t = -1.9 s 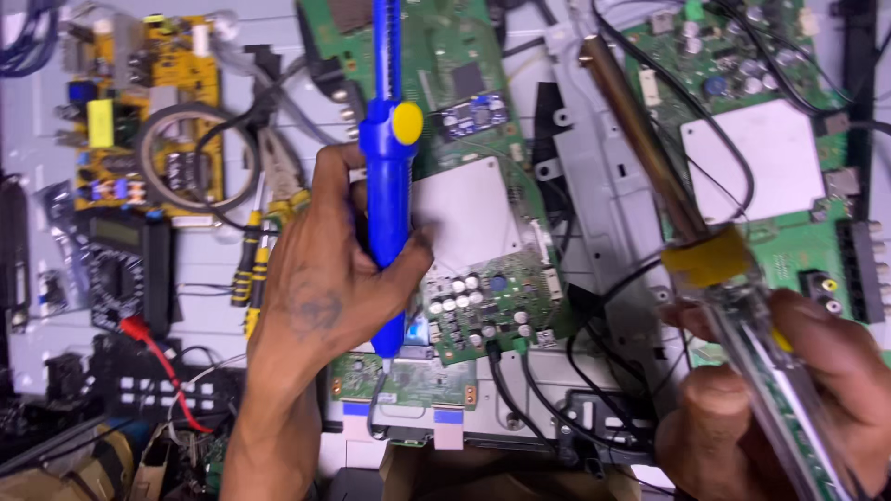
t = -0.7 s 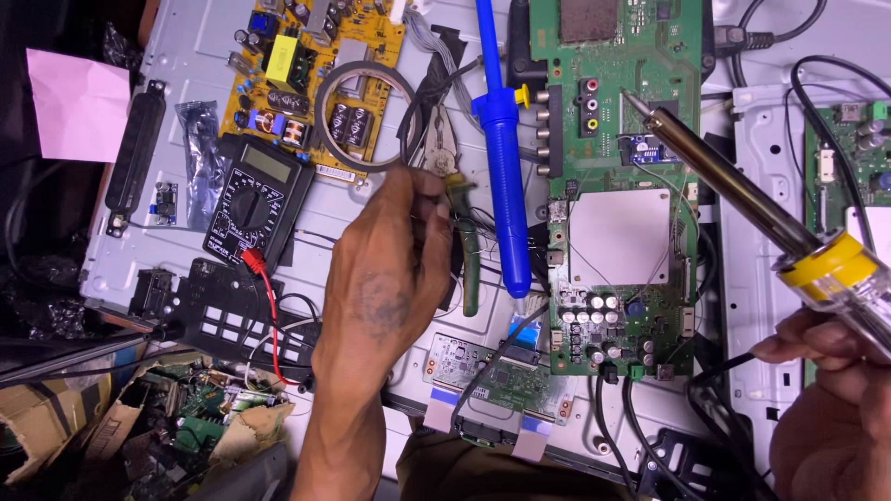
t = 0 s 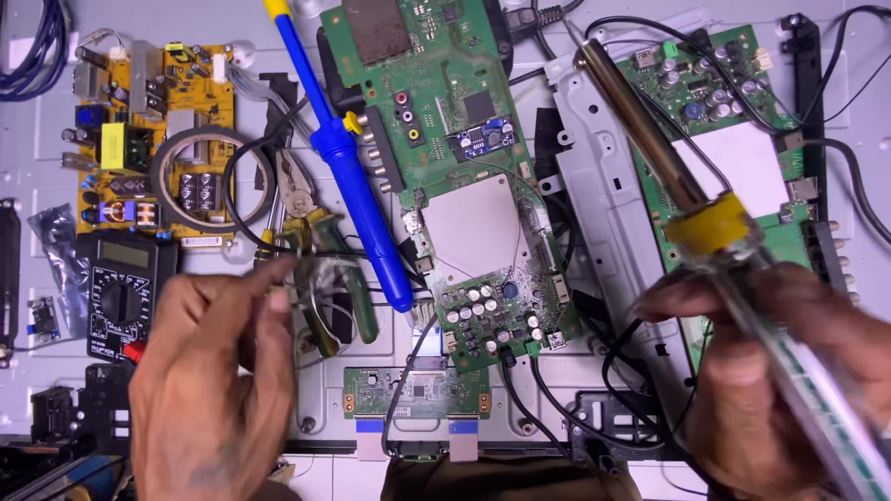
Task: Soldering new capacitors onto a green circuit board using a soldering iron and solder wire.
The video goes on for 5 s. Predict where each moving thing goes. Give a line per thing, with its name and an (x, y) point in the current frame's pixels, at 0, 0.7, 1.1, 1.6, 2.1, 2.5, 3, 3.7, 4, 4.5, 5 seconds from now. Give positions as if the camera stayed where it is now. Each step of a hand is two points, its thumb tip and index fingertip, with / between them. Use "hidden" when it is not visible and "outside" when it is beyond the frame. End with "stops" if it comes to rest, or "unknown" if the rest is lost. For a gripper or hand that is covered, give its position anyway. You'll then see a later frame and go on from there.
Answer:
soldering iron with clear handle and yellow collar: (713, 231) (546, 231) (576, 206) (579, 230) (588, 227) (617, 197) (719, 185) (688, 300) (666, 302) (639, 290) (634, 286)
coiled bundle of solder wire: (315, 280) (478, 335) (486, 302) (476, 322) (481, 322) (474, 323) (469, 306) (472, 320) (469, 310) (481, 314) (481, 316)
left hand: (275, 302)/(291, 263) (474, 345)/(483, 279) (488, 308)/(515, 258) (529, 328)/(534, 304) (523, 306)/(511, 297) (531, 353)/(532, 319) (512, 317)/(512, 313) (495, 332)/(488, 332) (497, 325)/(484, 323) (509, 328)/(498, 324) (511, 327)/(501, 323)
right hand: (738, 353)/(773, 285) (526, 345)/(533, 301) (544, 334)/(540, 286) (544, 349)/(569, 302) (539, 352)/(576, 296) (568, 332)/(610, 264) (747, 296)/(763, 208) (806, 292)/(744, 276) (766, 284)/(706, 298) (715, 252)/(663, 271) (698, 246)/(656, 264)

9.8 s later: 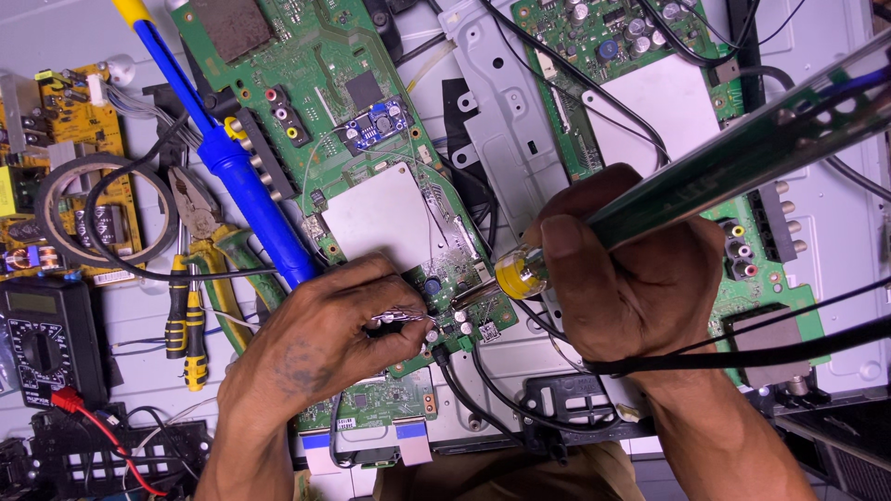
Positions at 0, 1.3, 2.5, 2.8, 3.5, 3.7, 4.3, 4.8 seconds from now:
soldering iron with clear handle and yellow collar: (518, 274) (516, 277) (512, 280) (512, 281) (515, 281) (515, 281) (514, 313) (495, 325)
left hand: (427, 329)/(421, 321) (425, 327)/(423, 320) (425, 328)/(421, 320) (424, 327)/(422, 319) (424, 327)/(425, 317) (426, 327)/(427, 316) (409, 331)/(422, 327) (399, 340)/(397, 340)
right hand: (562, 219)/(540, 244) (559, 224)/(541, 246) (553, 231)/(538, 250) (553, 233)/(536, 252) (556, 231)/(541, 254) (555, 231)/(543, 255) (551, 298)/(560, 308) (524, 310)/(539, 319)

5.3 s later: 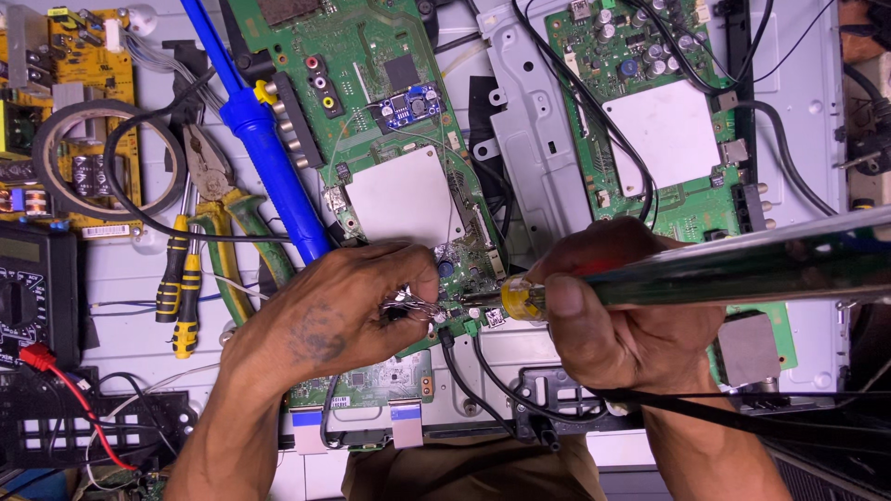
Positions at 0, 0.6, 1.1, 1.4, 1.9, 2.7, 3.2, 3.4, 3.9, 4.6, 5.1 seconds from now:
soldering iron with clear handle and yellow collar: (522, 298) (519, 299) (511, 298) (505, 296) (505, 296) (508, 297) (501, 299) (499, 297) (491, 299) (481, 302) (475, 302)
coiled bundle of solder wire: (408, 305) (409, 306) (409, 303) (408, 300) (411, 302) (412, 301) (414, 303) (414, 301) (411, 289) (410, 290) (398, 284)
left hand: (414, 316)/(419, 306) (417, 315)/(423, 303) (419, 316)/(425, 302) (415, 317)/(423, 304) (418, 322)/(426, 300) (417, 322)/(428, 298) (420, 323)/(429, 294) (420, 324)/(431, 286) (420, 308)/(435, 265) (428, 306)/(433, 261) (416, 301)/(424, 248)
right hand: (557, 279)/(552, 285) (548, 284)/(558, 294) (533, 282)/(563, 301) (526, 282)/(560, 303) (528, 282)/(553, 298) (532, 280)/(556, 290) (520, 283)/(553, 302) (508, 280)/(558, 301) (498, 284)/(529, 300) (480, 286)/(559, 320) (471, 293)/(523, 308)

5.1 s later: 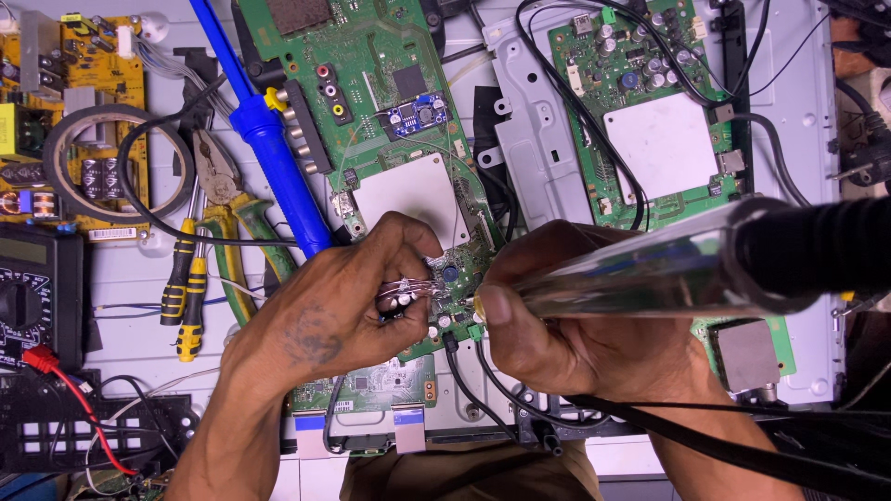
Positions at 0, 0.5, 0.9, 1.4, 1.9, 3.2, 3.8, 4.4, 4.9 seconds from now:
soldering iron with clear handle and yellow collar: (483, 305) (490, 305) (500, 298) (491, 299) (488, 300) (482, 302) (484, 299) (493, 294) (558, 271)
coiled bundle of solder wire: (404, 288) (391, 275) (392, 277) (395, 278) stops
left hand: (421, 305)/(429, 253) (406, 302)/(416, 241) (400, 306)/(419, 240) (405, 303)/(422, 243) (406, 304)/(423, 244) stops
right hand: (480, 295)/(529, 310) (490, 298)/(511, 299) (514, 277)/(549, 290) (501, 285)/(513, 294) (497, 290)/(515, 298) (486, 295)/(505, 282) (472, 296)/(494, 266) (510, 278)/(519, 264) (619, 230)/(589, 238)

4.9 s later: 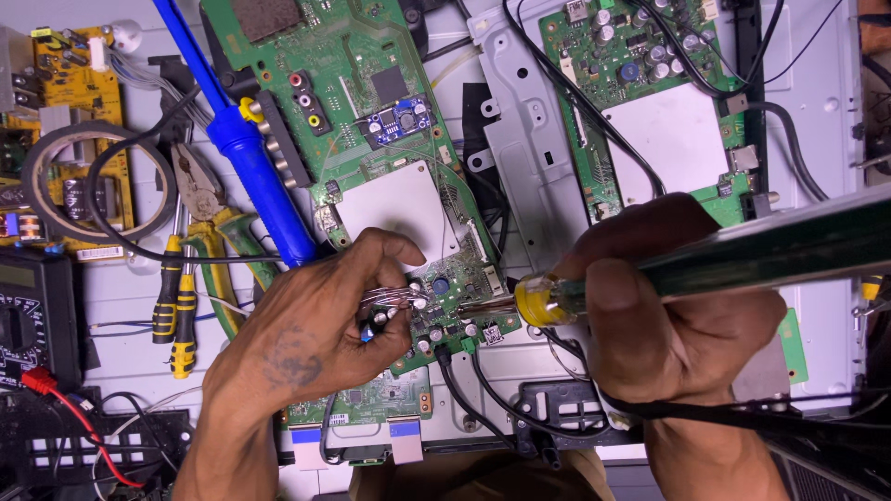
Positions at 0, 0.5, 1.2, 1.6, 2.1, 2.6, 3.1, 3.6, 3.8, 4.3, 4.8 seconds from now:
soldering iron with clear handle and yellow collar: (543, 299) (541, 288) (542, 282) (526, 287) (514, 290) (503, 301) (504, 301) (531, 298) (576, 298) (708, 247) (652, 268)
coiled bundle of solder wire: (386, 298) (385, 297) (385, 296) (390, 296) (389, 299) (388, 297) (386, 298) (356, 265) (371, 303) (174, 236) hidden
left hand: (401, 320)/(411, 261) (399, 319)/(408, 265) (405, 322)/(400, 272) (413, 317)/(403, 266) (410, 315)/(391, 286) (411, 314)/(418, 247) (408, 312)/(418, 248) (380, 274)/(363, 215) (385, 315)/(410, 264) (192, 232)/(214, 216) (270, 170)/(218, 189)
right hand: (607, 259)/(578, 260) (603, 244)/(577, 254) (606, 231)/(586, 268) (565, 244)/(553, 275) (548, 249)/(540, 272) (528, 273)/(526, 279) (530, 272)/(526, 281) (585, 255)/(562, 260) (677, 247)/(644, 275) (875, 262)/(799, 205) outside/(758, 233)

